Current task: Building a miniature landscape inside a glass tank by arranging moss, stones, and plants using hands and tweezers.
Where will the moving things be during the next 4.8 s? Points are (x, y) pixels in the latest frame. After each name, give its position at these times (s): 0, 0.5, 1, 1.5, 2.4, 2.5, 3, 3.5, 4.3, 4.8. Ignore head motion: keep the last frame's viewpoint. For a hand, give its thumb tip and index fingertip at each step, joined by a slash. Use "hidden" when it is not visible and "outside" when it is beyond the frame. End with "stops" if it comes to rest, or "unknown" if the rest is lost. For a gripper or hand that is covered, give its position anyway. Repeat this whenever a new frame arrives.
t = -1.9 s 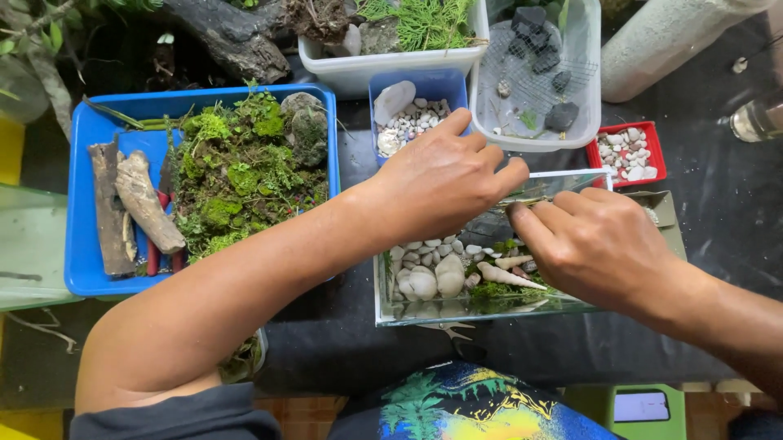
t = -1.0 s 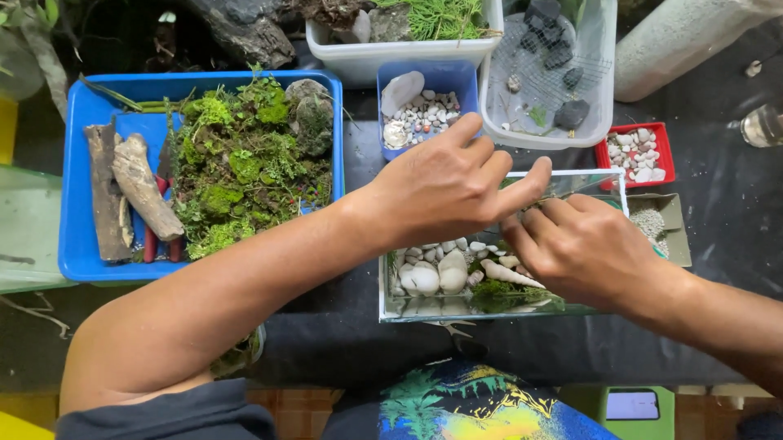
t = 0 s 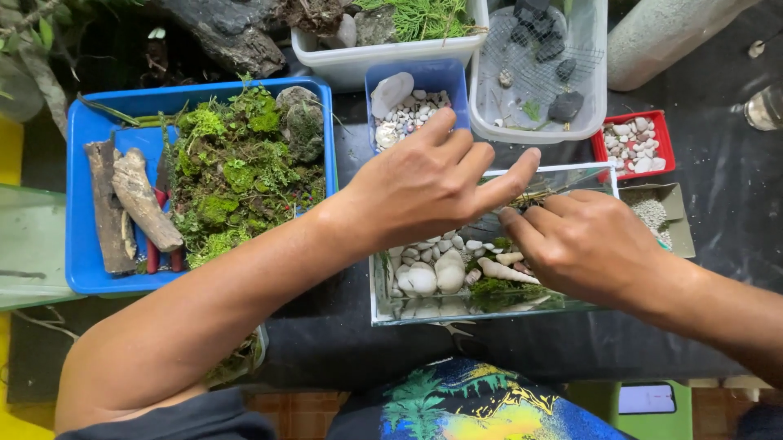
green plant sprig with long stem and brown roots: (519, 202) (507, 198) (509, 196) (495, 195) hidden hidden hidden hidden (524, 189) (516, 198)
left hand: (483, 168)/(531, 154) (463, 167)/(519, 152) (461, 178)/(513, 153) (493, 206)/(539, 184) (511, 179)/(550, 167) (511, 181)/(550, 167) (510, 182)/(545, 167) (511, 168)/(551, 151) (487, 162)/(532, 148) (479, 165)/(531, 151)
right hand: (528, 216)/(532, 238) (529, 225)/(525, 224) (534, 208)/(542, 227) (542, 205)/(550, 229) (541, 207)/(536, 221) (538, 209)/(541, 222) (537, 209)/(532, 218) (524, 205)/(529, 215) (523, 203)/(533, 218) (510, 215)/(524, 230)

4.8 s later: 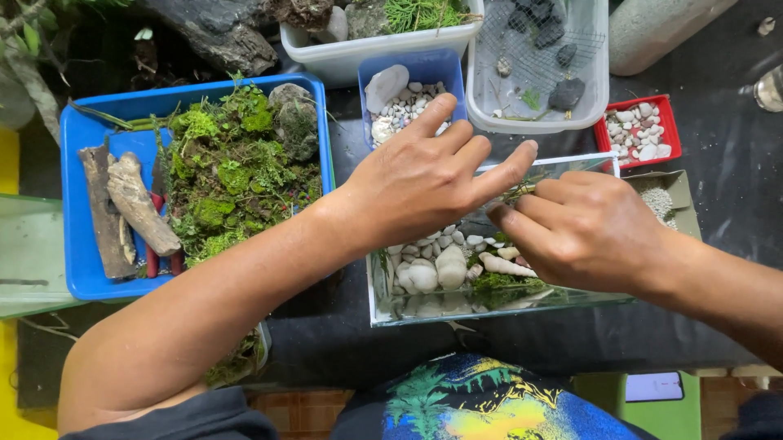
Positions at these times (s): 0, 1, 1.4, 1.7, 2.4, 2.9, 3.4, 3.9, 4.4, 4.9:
metal tweezers: hidden hidden hidden hidden (486, 211) (511, 209) (507, 196) (541, 197) (571, 187) (581, 184)
green plant sprig with long stem and brown roots: (514, 194) hidden hidden hidden (496, 193) (482, 193) stops
left hand: (474, 162)/(527, 146) (472, 165)/(524, 144) (467, 167)/(526, 145) (469, 166)/(524, 143) (455, 169)/(515, 140) (442, 189)/(487, 127) (432, 188)/(478, 135) (442, 193)/(477, 123) (409, 190)/(419, 137) (407, 178)/(407, 179)
right hand: (508, 212)/(523, 227) (495, 209)/(478, 204) (494, 212)/(487, 213) (493, 211)/(490, 218) (519, 218)/(530, 235) (537, 210)/(534, 204) (533, 196)/(532, 201) (559, 200)/(562, 190) (595, 194)/(604, 185) (605, 193)/(613, 180)

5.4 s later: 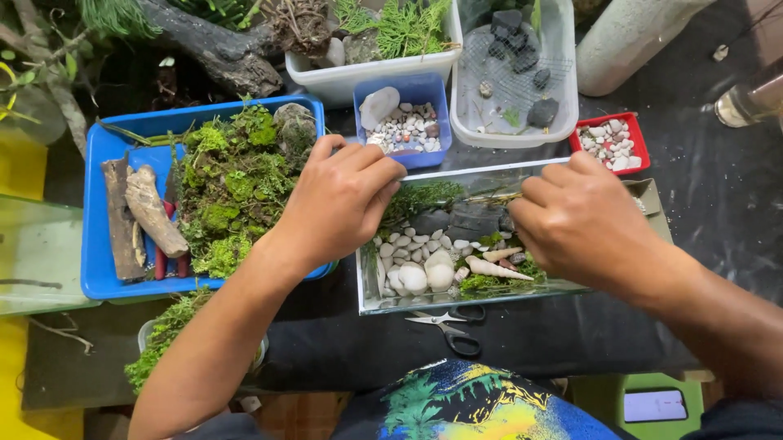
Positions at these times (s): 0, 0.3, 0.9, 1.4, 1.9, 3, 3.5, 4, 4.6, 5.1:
metal tweezers: (507, 202) (521, 199) (524, 204) (558, 203) (562, 199) (530, 194) (550, 183) (556, 179) (571, 184) (572, 184)
green plant sprig with long stem and brown roots: (470, 199) (470, 198) (486, 199) (513, 197) (506, 196) (472, 198) stops
left hand: (397, 180)/(395, 181) (413, 180)/(430, 163) (451, 210)/(459, 210) (459, 230)/(509, 201) (444, 219)/(496, 190) (487, 262)/(518, 246) (484, 246)/(516, 223) (480, 246)/(515, 221) (466, 247)/(513, 219) (452, 246)/(513, 212)
right hand: (519, 203)/(546, 229) (544, 197)/(568, 228) (538, 207)/(569, 226) (575, 208)/(585, 206) (577, 199)/(586, 197) (568, 195)/(575, 211) (581, 171)/(599, 205) (580, 168)/(604, 197) (577, 180)/(593, 172) (580, 182)/(590, 173)

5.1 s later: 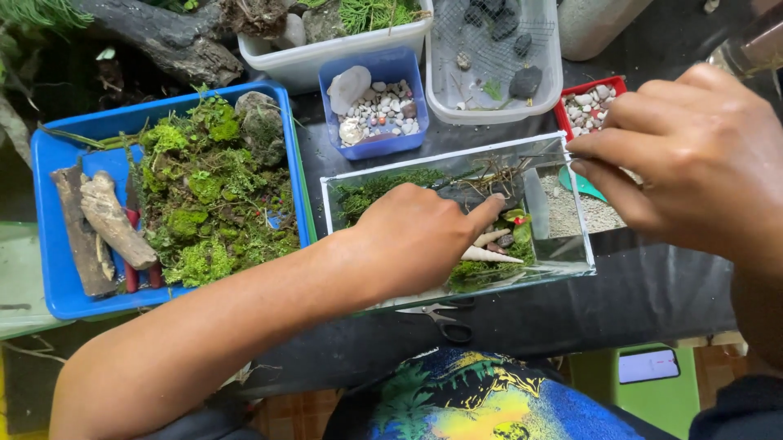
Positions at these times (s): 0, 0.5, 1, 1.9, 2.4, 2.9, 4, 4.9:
metal tweezers: (558, 161) (553, 163) (561, 162) (605, 163) (536, 210) (520, 170) (528, 176) (509, 185)
green plant sprig with long stem and brown roots: (455, 180) (465, 177) (478, 175) (496, 172) (479, 176) (444, 182) (450, 182) (441, 187)
left hand: (435, 235)/(497, 194) (468, 222)/(494, 208) (482, 213)/(500, 198) (471, 195)/(532, 161) (431, 207)/(455, 189) (390, 287)/(410, 262) (393, 299)/(410, 272) (403, 289)/(417, 264)
right hand: (567, 159)/(577, 148) (566, 163)/(577, 158) (571, 162)/(583, 153) (622, 174)/(630, 144) (555, 212)/(563, 202) (538, 158)/(564, 181) (539, 175)/(555, 175) (519, 181)/(530, 183)

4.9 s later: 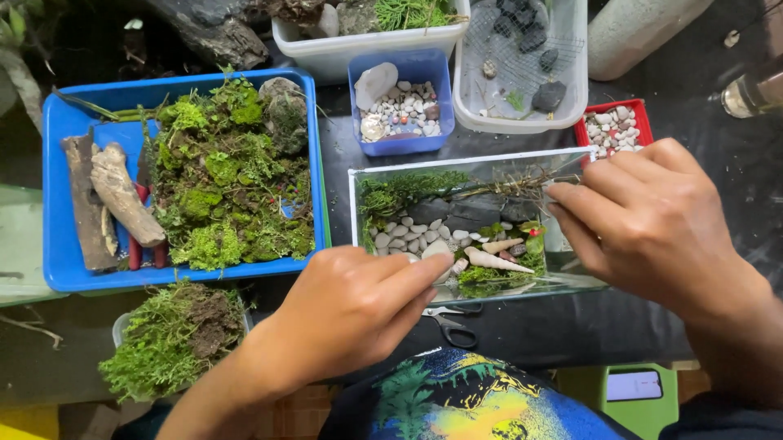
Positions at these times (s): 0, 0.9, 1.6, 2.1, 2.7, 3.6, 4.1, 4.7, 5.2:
metal tweezers: (538, 196) (532, 189) (536, 196) (537, 198) (526, 194) (535, 186) (545, 196) (556, 207) (582, 199)
left hand: (428, 289)/(444, 266) (442, 218)/(479, 190) (423, 224)/(475, 193) (429, 233)/(473, 203) (439, 231)/(484, 199) (425, 219)/(441, 204) (434, 231)/(480, 202) (377, 242)/(385, 251) (409, 233)/(407, 224)
right hand: (549, 192)/(559, 195) (542, 185)/(549, 184) (548, 188)/(556, 193) (548, 193)/(558, 198) (553, 184)/(557, 198) (540, 182)/(551, 183) (557, 194)/(566, 192) (573, 208)/(582, 196) (612, 206)/(622, 189)

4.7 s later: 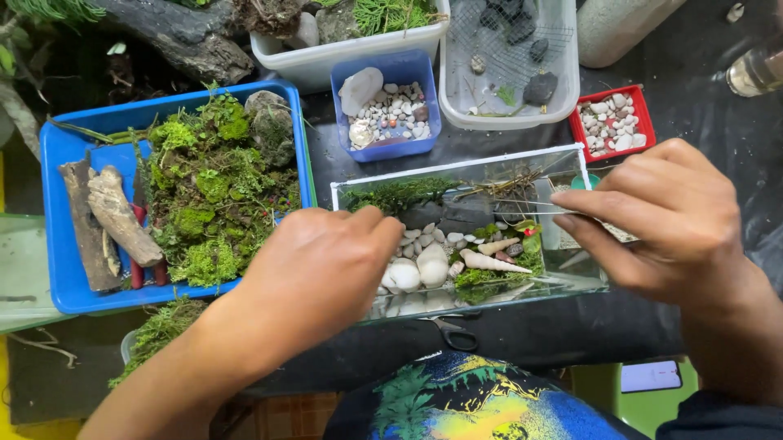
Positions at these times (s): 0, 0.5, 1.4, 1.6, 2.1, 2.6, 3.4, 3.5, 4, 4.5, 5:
metal tweezers: (536, 208) (563, 198) (529, 214) (470, 214) (443, 198) (443, 198) hidden hidden hidden hidden (457, 216)
green plant sprig with long stem and brown roots: (465, 191) (465, 191) (465, 191) (465, 191) (466, 186) (467, 186) (458, 186) (456, 186) (451, 185) (443, 183) (435, 184)
left hand: (359, 252)/(367, 261) (384, 244)/(383, 235) (355, 271)/(361, 250) (349, 283)/(353, 260) (344, 290)/(351, 266) (349, 287)/(357, 266) (354, 285)/(360, 266) stops
right hand: (553, 209)/(561, 196) (594, 204)/(603, 186) (554, 217)/(555, 212) (488, 208)/(491, 212) (459, 191)/(480, 208) (457, 194)/(470, 205) (465, 195)/(458, 199) (461, 191)/(455, 197) (467, 182)/(457, 192) (457, 182)/(458, 195) (457, 212)/(473, 203)

